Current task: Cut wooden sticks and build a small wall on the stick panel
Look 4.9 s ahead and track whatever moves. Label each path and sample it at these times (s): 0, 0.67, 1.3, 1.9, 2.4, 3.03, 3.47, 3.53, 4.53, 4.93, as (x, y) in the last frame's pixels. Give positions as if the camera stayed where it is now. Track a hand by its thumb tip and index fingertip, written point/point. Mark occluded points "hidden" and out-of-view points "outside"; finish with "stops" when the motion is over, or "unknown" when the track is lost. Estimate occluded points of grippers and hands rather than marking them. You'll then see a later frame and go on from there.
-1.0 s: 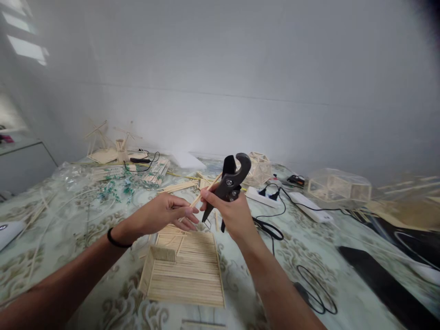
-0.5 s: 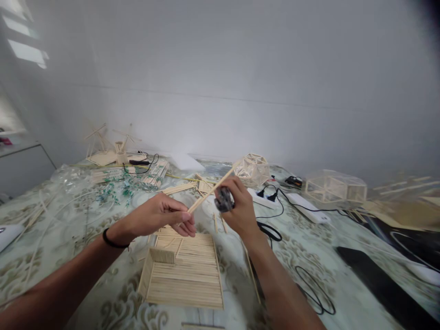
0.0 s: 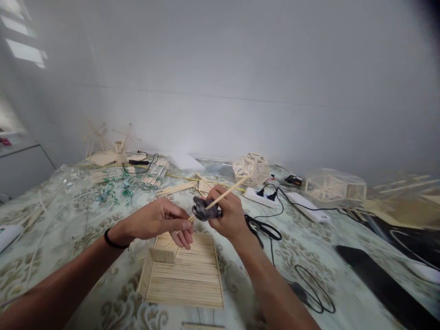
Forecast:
black hand cutter: (206, 209) (198, 202) (189, 213) (225, 185) (210, 191) (212, 189) (224, 195) (215, 201) (239, 181) (239, 180)
thin wooden stick: (218, 199) (191, 207) (178, 222) (193, 206) (188, 208) (191, 208) (192, 208) (193, 210) (180, 215) hidden
left hand: (194, 225)/(192, 238) (176, 210)/(180, 208) (179, 226)/(193, 197) (185, 215)/(192, 187) (192, 209)/(189, 221) (195, 209)/(197, 220) (193, 218)/(192, 232) (193, 221)/(191, 235) (178, 212)/(174, 217) (162, 193)/(161, 197)
right hand: (205, 202)/(207, 206) (201, 208)/(205, 210) (192, 218)/(195, 215) (201, 191)/(204, 198) (190, 199)/(192, 205) (190, 198)/(196, 206) (211, 192)/(210, 190) (210, 197)/(207, 193) (220, 181)/(224, 200) (218, 181)/(223, 199)

